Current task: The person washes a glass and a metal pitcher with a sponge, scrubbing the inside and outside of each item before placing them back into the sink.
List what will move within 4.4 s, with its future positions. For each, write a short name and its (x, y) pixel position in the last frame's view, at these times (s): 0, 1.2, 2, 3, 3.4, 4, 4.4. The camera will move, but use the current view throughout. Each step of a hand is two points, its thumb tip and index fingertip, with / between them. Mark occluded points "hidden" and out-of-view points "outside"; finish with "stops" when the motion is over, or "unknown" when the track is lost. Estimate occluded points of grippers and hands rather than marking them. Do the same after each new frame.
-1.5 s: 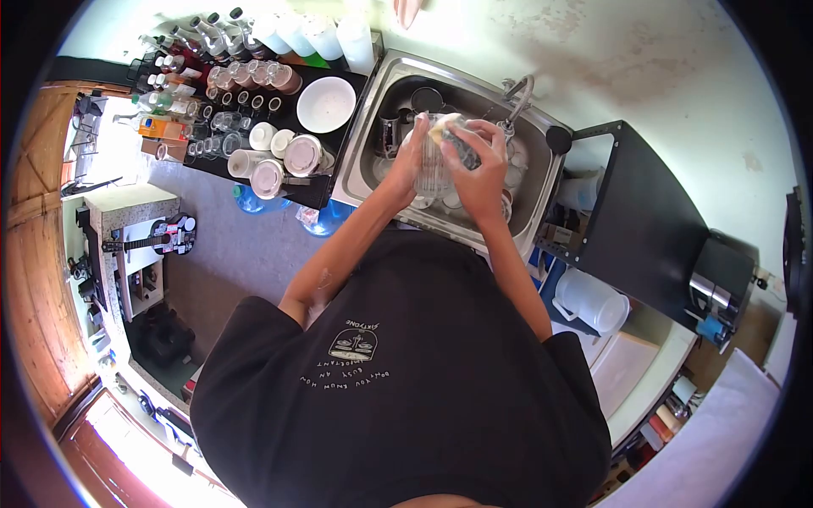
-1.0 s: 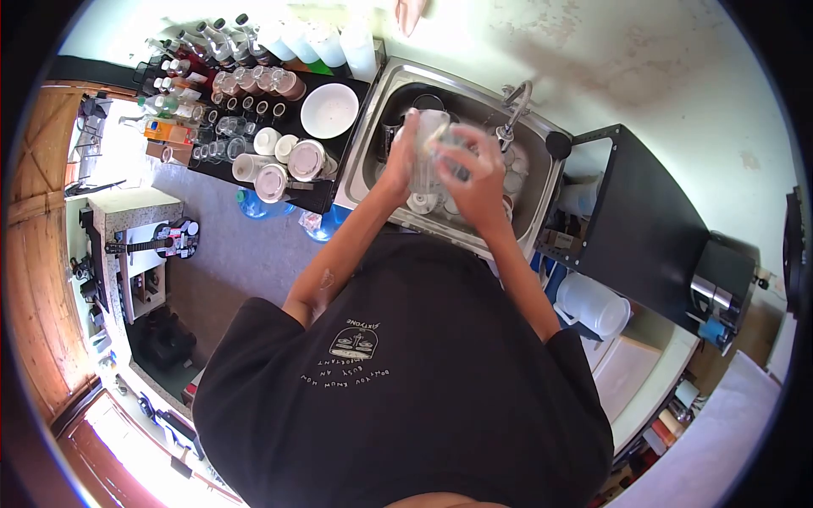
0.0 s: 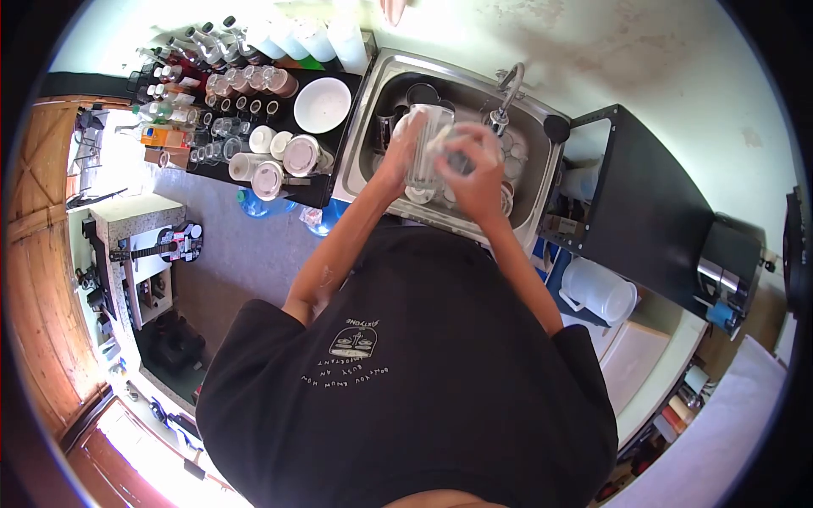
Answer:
yellow and green sponge: (452, 152) (440, 161) (450, 156) (423, 122) (414, 130) (446, 100) (443, 94)
left hand: (417, 113)/(442, 122) (414, 115)/(429, 123) (421, 111)/(450, 129) (403, 113)/(412, 112) (387, 114)/(410, 109) (397, 109)/(433, 105) (406, 105)/(439, 105)
right hand: (441, 156)/(449, 146) (428, 169)/(435, 160) (439, 164)/(448, 158) (435, 127)/(431, 98) (424, 141)/(415, 107) (437, 123)/(444, 81) (442, 114)/(447, 72)

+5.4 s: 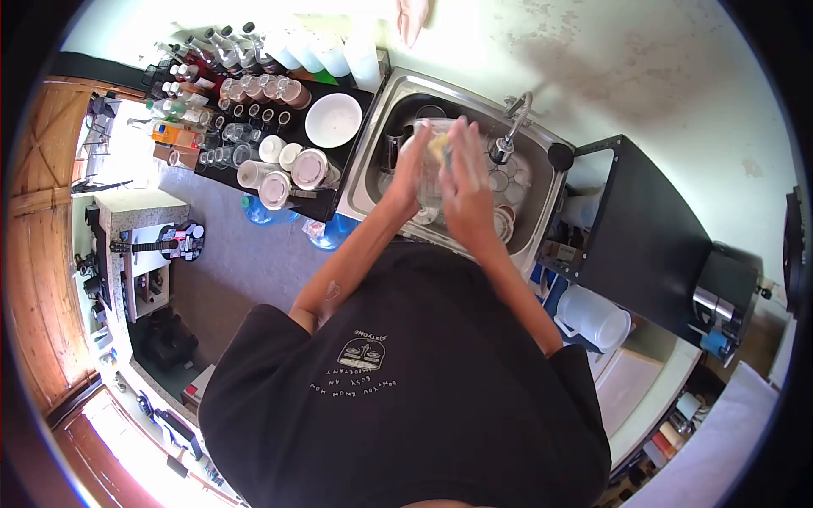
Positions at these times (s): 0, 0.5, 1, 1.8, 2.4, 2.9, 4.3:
ribbed clear glass: (433, 159) (425, 139) (432, 148) (413, 149) (390, 167) (360, 178) (369, 175)
yellow and green sponge: (441, 150) (448, 161) (465, 173) (439, 174) (433, 131) (322, 122) (408, 156)
left hand: (422, 129)/(449, 128) (405, 113)/(440, 124) (409, 120)/(440, 132) (397, 123)/(423, 133) (369, 141)/(404, 151) (349, 159)/(366, 168) (356, 163)/(367, 168)
right hand: (446, 169)/(458, 128) (439, 182)/(438, 152) (456, 187)/(452, 167) (434, 180)/(431, 167) (444, 118)/(427, 118) (328, 130)/(323, 118) (411, 146)/(413, 140)

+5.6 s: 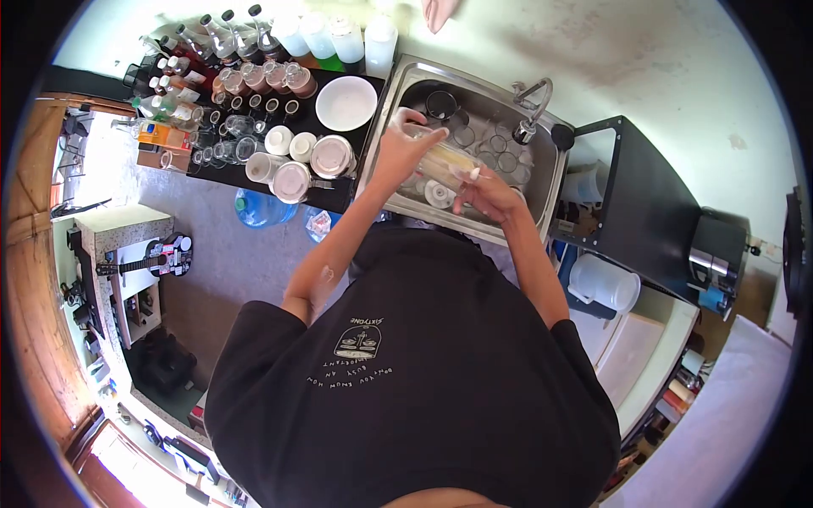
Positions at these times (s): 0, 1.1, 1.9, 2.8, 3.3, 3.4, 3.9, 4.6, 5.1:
ribbed clear glass: (436, 156) (476, 135) (477, 135) (470, 131) (468, 122) (469, 121) (471, 123) (475, 130) (462, 126)
yellow and green sponge: (447, 165) (479, 143) (482, 144) (473, 135) (474, 128) (476, 127) (472, 121) (475, 134) (492, 144)
left hand: (445, 132)/(423, 124) (488, 116)/(477, 114) (485, 120)/(487, 120) (488, 118)/(472, 108) (486, 112)/(455, 94) (485, 112)/(458, 94) (484, 108)/(467, 95) (489, 119)/(471, 107) (463, 103)/(463, 107)
right hand: (459, 170)/(439, 159) (482, 152)/(468, 139) (496, 153)/(478, 133) (468, 150)/(460, 136) (484, 137)/(469, 122) (489, 135)/(474, 118) (477, 148)/(467, 132) (479, 154)/(470, 134) (505, 159)/(491, 143)

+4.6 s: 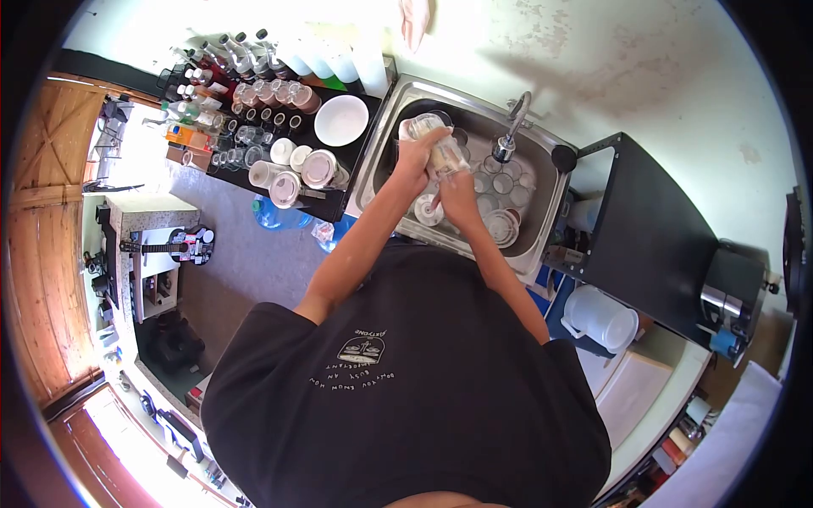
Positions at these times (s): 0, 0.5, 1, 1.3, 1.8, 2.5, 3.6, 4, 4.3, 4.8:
ribbed clear glass: (438, 146) (431, 142) (437, 163) (435, 168) (444, 193) (451, 215) (459, 212) (461, 164) (478, 140) (485, 135)
yellow and green sponge: (438, 150) (450, 158) (456, 167) (452, 184) (474, 175) (489, 199) (513, 211) (516, 231) (516, 240) (521, 240)
left hand: (450, 134)/(436, 123) (430, 119)/(435, 124) (431, 137)/(438, 137) (431, 140)/(445, 145) (443, 153)/(461, 168) (464, 184)/(463, 193) (479, 200)/(460, 195) (482, 158)/(467, 150) (479, 141)/(477, 125) (484, 139)/(494, 130)
right hand: (440, 170)/(435, 150) (461, 174)/(452, 159) (453, 177)/(461, 163) (443, 188)/(444, 174) (457, 177)/(461, 173) (476, 200)/(483, 194) (518, 195)/(508, 200) (525, 218)/(518, 221) (524, 226)/(518, 230) (529, 228)/(522, 233)

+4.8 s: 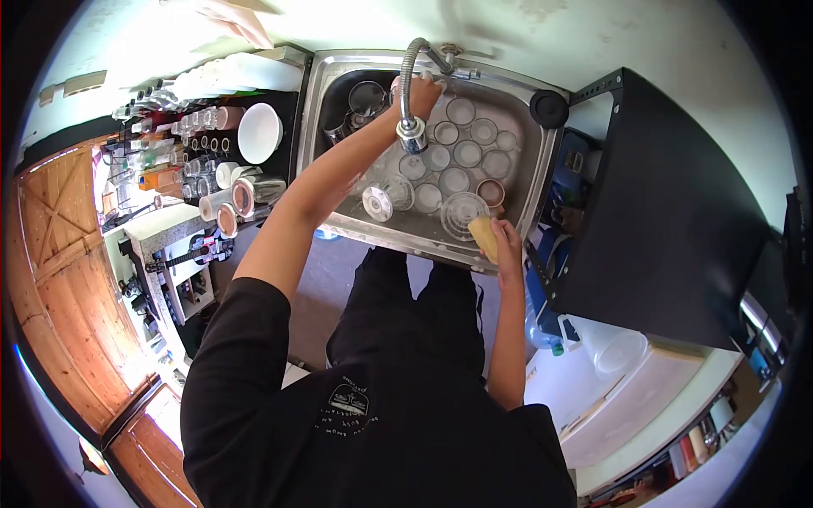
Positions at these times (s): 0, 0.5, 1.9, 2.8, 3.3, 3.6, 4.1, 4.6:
ribbed clear glass: (429, 97) (435, 97) (399, 107) stops
yellow and green sponge: (484, 237) (480, 235) (437, 195) (384, 196) (392, 201) (402, 206) (389, 201) (380, 225)
metal pitcher: (337, 135) (337, 135) (337, 135) (339, 142) (340, 139) (330, 150) (313, 180) (320, 191)
left hand: (425, 104)/(436, 88) (430, 104)/(446, 88) (394, 114)/(385, 98) (349, 146)/(326, 127) (350, 142)/(327, 132) (341, 151)/(308, 141) (279, 187)/(285, 172) (281, 193)/(305, 174)
right hand: (493, 220)/(487, 226) (489, 217)/(483, 225) (449, 178)/(445, 181) (396, 185)/(391, 181) (404, 190)/(400, 186) (413, 194)/(409, 190) (397, 187)/(384, 185) (385, 221)/(380, 201)

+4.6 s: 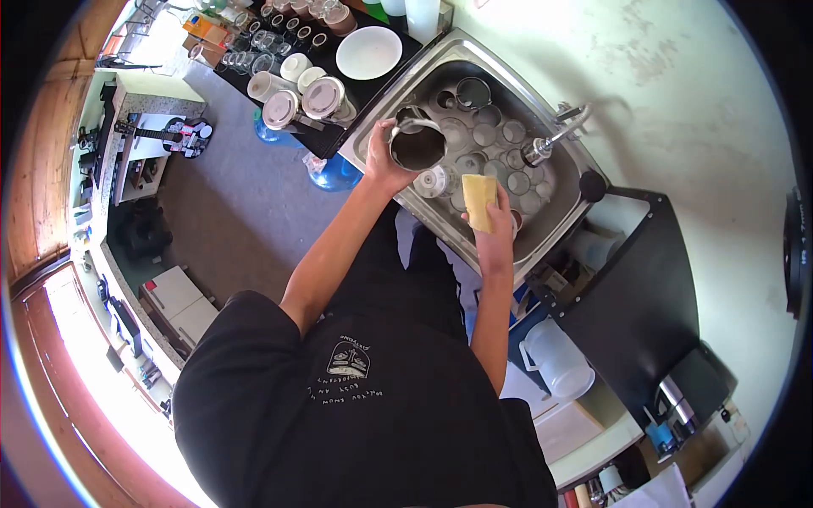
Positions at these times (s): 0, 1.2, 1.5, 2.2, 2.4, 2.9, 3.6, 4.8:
yellow and green sponge: (479, 202) hidden hidden (398, 73) (358, 45) (361, 58) (324, 50) hidden
metal pitcher: (415, 141) (449, 190) (444, 142) (306, 58) (273, 73) (236, 96) (300, 53) (377, 67)
left hand: (392, 120)/(426, 120) (463, 173)/(436, 153) (478, 133)/(454, 109) (296, 43)/(328, 39) (261, 62)/(288, 54) (233, 88)/(250, 76) (301, 38)/(326, 36) (404, 40)/(410, 42)
right hand: (492, 202)/(486, 183) (462, 202)/(449, 185) (445, 175)/(456, 151) (417, 64)/(408, 58) (355, 49)/(362, 32) (364, 66)/(359, 52) (323, 50)/(330, 33) (405, 83)/(411, 61)

